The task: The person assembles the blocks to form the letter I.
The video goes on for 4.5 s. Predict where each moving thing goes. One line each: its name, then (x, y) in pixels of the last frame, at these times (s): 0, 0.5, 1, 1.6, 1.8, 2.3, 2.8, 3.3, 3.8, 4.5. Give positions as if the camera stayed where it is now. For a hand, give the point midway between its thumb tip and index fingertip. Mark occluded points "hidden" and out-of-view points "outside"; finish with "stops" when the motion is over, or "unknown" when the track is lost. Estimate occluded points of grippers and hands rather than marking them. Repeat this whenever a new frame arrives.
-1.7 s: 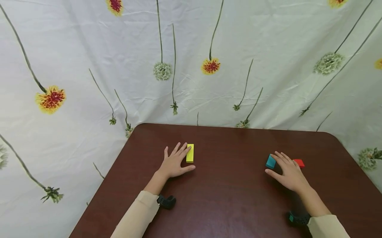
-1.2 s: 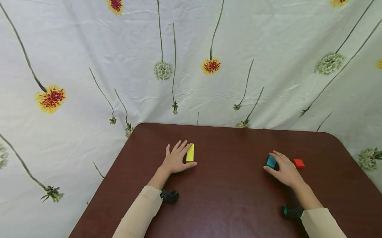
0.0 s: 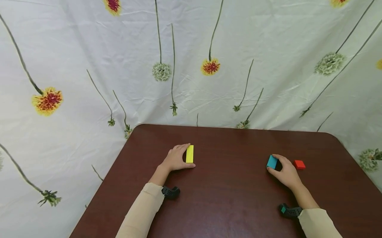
yellow rectangular block: (190, 154) (190, 154) (190, 154) (190, 154) (190, 155) (190, 153) (192, 152) (199, 153) (207, 153) (216, 156)

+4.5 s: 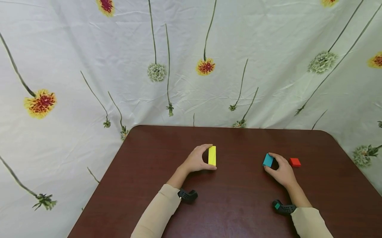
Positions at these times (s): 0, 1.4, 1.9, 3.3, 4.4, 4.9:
yellow rectangular block: (213, 156) (224, 160) (225, 163) stops
left hand: (207, 156) (218, 160) (220, 163) (220, 164) (218, 161) (217, 161)

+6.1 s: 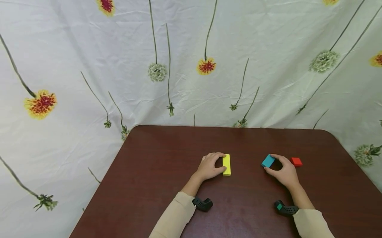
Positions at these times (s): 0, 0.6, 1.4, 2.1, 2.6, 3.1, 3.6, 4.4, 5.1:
blue rectangular block: (268, 161) (265, 163) (253, 167) (242, 173) (236, 176) (230, 181) (227, 184) stops
right hand: (260, 161) (257, 162) (245, 167) (233, 173) (227, 176) (221, 180) (217, 183) stops

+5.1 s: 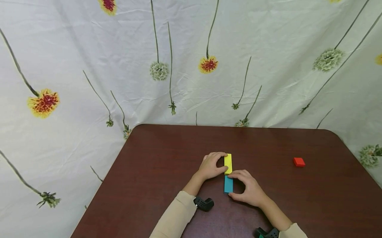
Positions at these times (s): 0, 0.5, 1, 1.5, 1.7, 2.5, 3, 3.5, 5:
left hand: (220, 161) (220, 160) (220, 160) (220, 160) (220, 160) (220, 160) (219, 168) (220, 171) (221, 171)

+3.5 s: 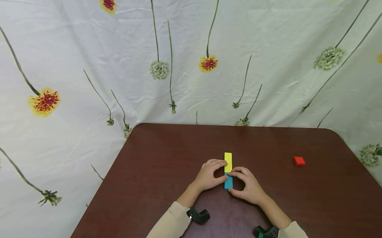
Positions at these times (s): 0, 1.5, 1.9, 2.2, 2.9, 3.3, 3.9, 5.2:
right hand: (219, 182) (220, 181) (225, 176) (233, 170) (256, 158) (270, 155) (288, 156) (292, 161)

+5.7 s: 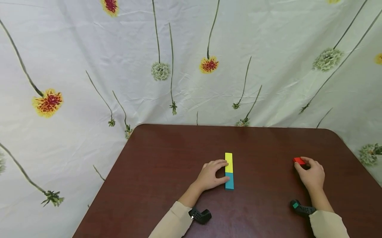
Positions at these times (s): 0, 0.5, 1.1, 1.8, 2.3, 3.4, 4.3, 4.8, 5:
small red square block: (299, 161) (299, 162) (299, 162) (299, 161) (288, 153) (268, 147) (256, 147) (250, 147) (248, 147)
right hand: (291, 161) (291, 161) (291, 161) (291, 160) (281, 153) (261, 147) (248, 147) (243, 148) (241, 147)

